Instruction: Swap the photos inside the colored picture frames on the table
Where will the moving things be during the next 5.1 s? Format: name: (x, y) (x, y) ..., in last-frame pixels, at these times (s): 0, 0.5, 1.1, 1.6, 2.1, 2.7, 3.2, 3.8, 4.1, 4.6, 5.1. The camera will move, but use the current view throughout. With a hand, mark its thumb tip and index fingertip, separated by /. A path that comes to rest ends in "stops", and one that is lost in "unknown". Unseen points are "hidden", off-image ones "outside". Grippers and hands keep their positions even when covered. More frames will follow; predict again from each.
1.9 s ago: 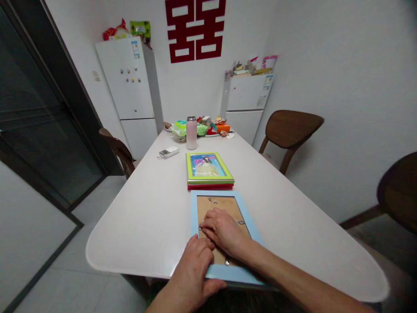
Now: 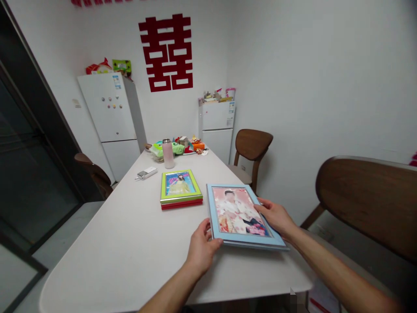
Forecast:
lime green picture frame: (179, 185) (179, 185) (179, 185) (175, 209) (176, 249) (180, 246) stops
brown backing board with stand: hidden hidden hidden hidden (158, 252) (170, 246) (167, 245) (166, 246) stops
photo of woman in yellow dress with cream back: (179, 184) (179, 184) (179, 184) (175, 209) hidden hidden hidden hidden hidden hidden hidden
left hand: (221, 239)/(214, 218) (223, 234)/(220, 219) (179, 208)/(180, 206) (165, 218)/(165, 210) (193, 296)/(199, 265) (202, 290)/(205, 269) (178, 303)/(175, 261) (177, 302)/(175, 271) (176, 304)/(175, 271) (173, 303)/(169, 281) (173, 303)/(170, 271)
right hand: (254, 205)/(253, 199) (249, 202)/(248, 198) (184, 203)/(182, 195) (176, 210)/(178, 197) (193, 236)/(198, 217) (202, 244)/(198, 231) (195, 231)/(192, 234) (178, 273)/(176, 276) (175, 266)/(177, 272) (159, 245)/(159, 248) (173, 219)/(173, 217)

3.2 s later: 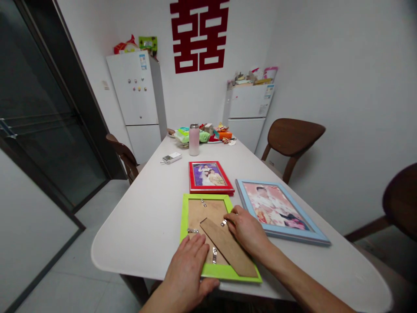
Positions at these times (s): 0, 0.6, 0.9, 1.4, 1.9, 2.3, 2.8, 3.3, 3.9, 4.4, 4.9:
brown backing board with stand: (213, 230) (212, 231) (211, 232) (209, 232) (209, 231) (210, 234) (209, 230) (176, 227) (161, 232) (151, 235) (151, 235)
photo of woman in yellow dress with cream back: hidden hidden hidden hidden hidden hidden hidden (215, 231) (215, 231) (219, 226) (181, 221)
left hand: (215, 285)/(209, 246) (214, 283)/(210, 254) (213, 285)/(210, 254) (209, 284)/(205, 263) (209, 283)/(205, 254) (211, 284)/(206, 253) (204, 259)/(199, 238) (161, 222)/(160, 220) (144, 229)/(142, 217) (247, 272)/(237, 230) (165, 237)/(159, 216)
right hand: (229, 220)/(224, 222) (215, 257)/(212, 260) (211, 251)/(212, 256) (192, 227)/(191, 230) (204, 204)/(203, 203) (204, 209)/(202, 205) (216, 235)/(211, 223) (231, 225)/(229, 216) (242, 232)/(237, 211) (241, 225)/(240, 202) (243, 225)/(244, 209)

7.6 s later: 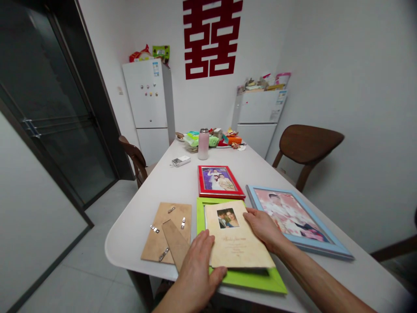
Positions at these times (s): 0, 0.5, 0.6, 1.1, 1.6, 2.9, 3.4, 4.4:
brown backing board with stand: (169, 232) (169, 232) (169, 232) (169, 232) (170, 234) (231, 236) (230, 234) (236, 234)
left hand: (220, 271)/(213, 238) (221, 271)/(216, 240) (221, 270)/(217, 241) (221, 263)/(220, 246) (169, 267)/(166, 237) (228, 270)/(221, 234) (222, 259)/(222, 240) (231, 291)/(221, 248)
right hand: (241, 215)/(232, 208) (240, 212)/(231, 208) (238, 211)/(230, 207) (237, 219)/(241, 217) (203, 239)/(199, 229) (252, 255)/(241, 236) (250, 263)/(239, 244) (252, 231)/(243, 231)

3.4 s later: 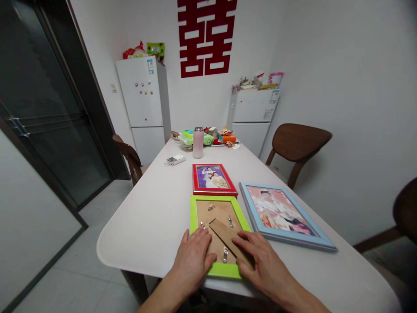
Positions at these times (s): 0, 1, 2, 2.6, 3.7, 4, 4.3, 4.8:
lime green picture frame: (220, 232) (224, 232) (222, 233) (221, 233) (222, 226) (250, 223) (276, 204) (280, 204)
brown backing board with stand: (220, 230) (224, 232) (222, 232) (221, 232) (223, 225) (246, 217) hidden hidden
left hand: (214, 256)/(215, 237) (222, 287)/(213, 245) (223, 287)/(216, 249) (223, 288)/(215, 253) (216, 269)/(207, 263) unknown
right hand: (242, 259)/(231, 241) (244, 228)/(235, 228) (217, 236)/(207, 232) (210, 223)/(205, 223) (256, 206)/(246, 203) (246, 222)/(233, 218) (292, 202)/(288, 191) (295, 194)/(294, 190)

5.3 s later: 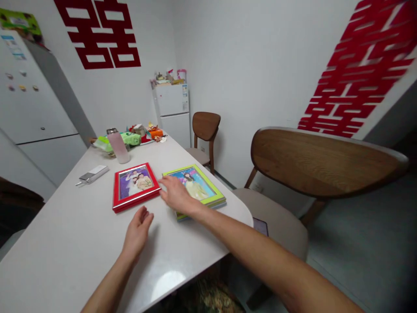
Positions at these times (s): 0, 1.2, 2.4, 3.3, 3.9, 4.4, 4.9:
red picture frame: (136, 184) (128, 236) (139, 252) (134, 255) (132, 258) (132, 259) (131, 263)
brown backing board with stand: hidden (105, 254) (123, 260) (118, 264) (117, 265) (117, 265) (105, 265)
right hand: (164, 189)/(160, 181) (131, 223)/(134, 203) (152, 231)/(152, 235) (117, 277)/(114, 278) (123, 231)/(129, 229) (130, 262)/(132, 244) (134, 260)/(129, 245)

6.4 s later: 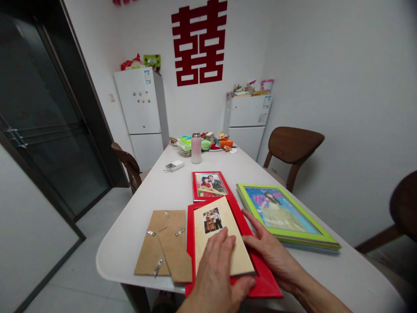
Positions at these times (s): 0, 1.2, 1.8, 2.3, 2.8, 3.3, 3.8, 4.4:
brown backing board with stand: (164, 243) (164, 243) (164, 243) (164, 243) (164, 243) (164, 243) (162, 246) (190, 239)
purple wedding photo with cream back: (220, 236) (186, 239) (190, 215) (226, 240) (218, 237) (215, 240) stops
left hand: (246, 283)/(236, 240) (173, 255)/(170, 235) (188, 234)/(186, 215) (199, 250)/(198, 229) (214, 275)/(207, 240) (218, 274)/(213, 245) (155, 291)/(154, 248) (187, 279)/(181, 240)
right hand: (240, 232)/(244, 210) (222, 236)/(219, 221) (208, 217)/(205, 211) (240, 223)/(230, 212) (231, 222)/(222, 213) (227, 222)/(232, 223) (177, 264)/(178, 241) (210, 268)/(197, 238)

